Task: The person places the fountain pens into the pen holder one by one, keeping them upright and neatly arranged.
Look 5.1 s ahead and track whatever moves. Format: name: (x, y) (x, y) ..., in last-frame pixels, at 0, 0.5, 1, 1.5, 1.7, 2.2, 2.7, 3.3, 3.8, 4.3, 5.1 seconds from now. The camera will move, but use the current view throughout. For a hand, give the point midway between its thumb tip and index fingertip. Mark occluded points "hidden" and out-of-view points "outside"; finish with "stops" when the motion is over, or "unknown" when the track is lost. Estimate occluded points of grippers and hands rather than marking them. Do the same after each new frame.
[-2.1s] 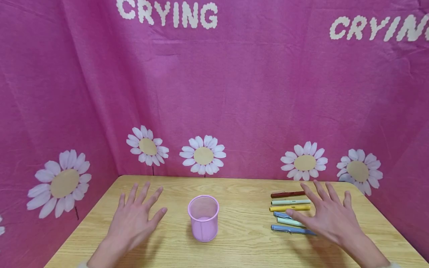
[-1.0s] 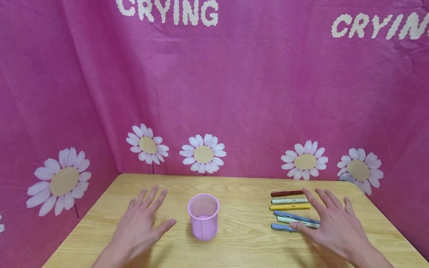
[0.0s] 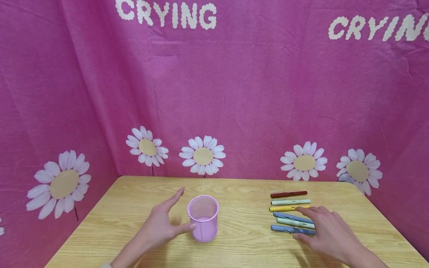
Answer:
left hand: (194, 203) (199, 202) (200, 203) (201, 204) (201, 204) (199, 204) (200, 204) stops
right hand: (293, 220) (290, 224) (289, 226) (288, 226) (288, 226) (287, 229) (285, 229) (284, 229) stops

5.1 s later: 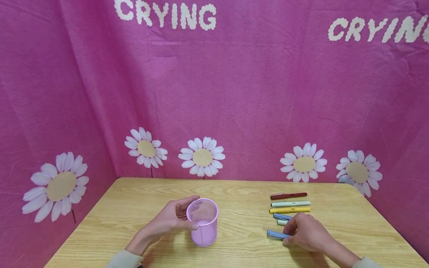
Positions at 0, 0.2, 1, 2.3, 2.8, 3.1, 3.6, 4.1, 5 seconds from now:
blue-gray fountain pen: (288, 237) (288, 236) (282, 229) (266, 213) (254, 207) (244, 201) (229, 194) (216, 189) (204, 197)
right hand: (282, 234) (282, 233) (278, 227) (260, 209) (250, 202) (241, 197) (228, 189) (217, 184) (206, 191)

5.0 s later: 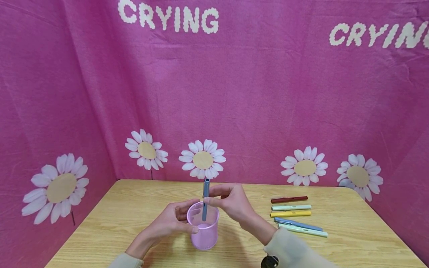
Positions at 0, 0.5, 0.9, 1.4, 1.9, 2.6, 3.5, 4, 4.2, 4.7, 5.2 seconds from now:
blue-gray fountain pen: (205, 200) (205, 205) (204, 208) (203, 211) (203, 214) (199, 221) stops
right hand: (207, 194) (206, 198) (205, 202) (204, 205) (204, 208) (204, 212) (253, 211) (275, 222) (282, 225) (294, 228) (296, 228)

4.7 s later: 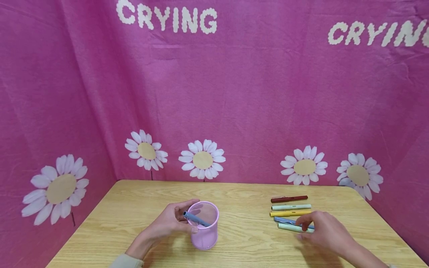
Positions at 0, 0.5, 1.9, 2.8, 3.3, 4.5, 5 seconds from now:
mint green fountain pen: (300, 229) (300, 230) (299, 232) (298, 235) (298, 237) stops
right hand: (294, 227) (296, 227) (294, 228) (293, 232) (292, 233) stops

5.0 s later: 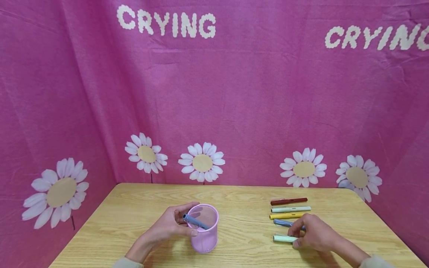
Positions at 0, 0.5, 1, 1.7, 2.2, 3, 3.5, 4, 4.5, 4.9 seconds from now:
mint green fountain pen: (295, 240) (288, 236) (279, 232) (268, 225) (261, 222) (245, 215) (238, 211) (228, 204) (214, 196) (208, 197)
right hand: (290, 238) (284, 233) (274, 229) (264, 220) (256, 217) (242, 212) (235, 206) (226, 199) (215, 191) (209, 192)

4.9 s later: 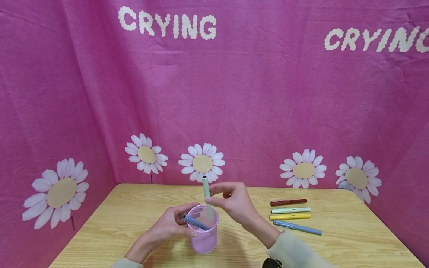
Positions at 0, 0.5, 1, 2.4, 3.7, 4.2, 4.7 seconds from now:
mint green fountain pen: (208, 198) (207, 202) (207, 206) (205, 213) (198, 222) stops
right hand: (209, 193) (208, 196) (208, 199) (205, 205) (254, 215) (272, 223) (284, 225)

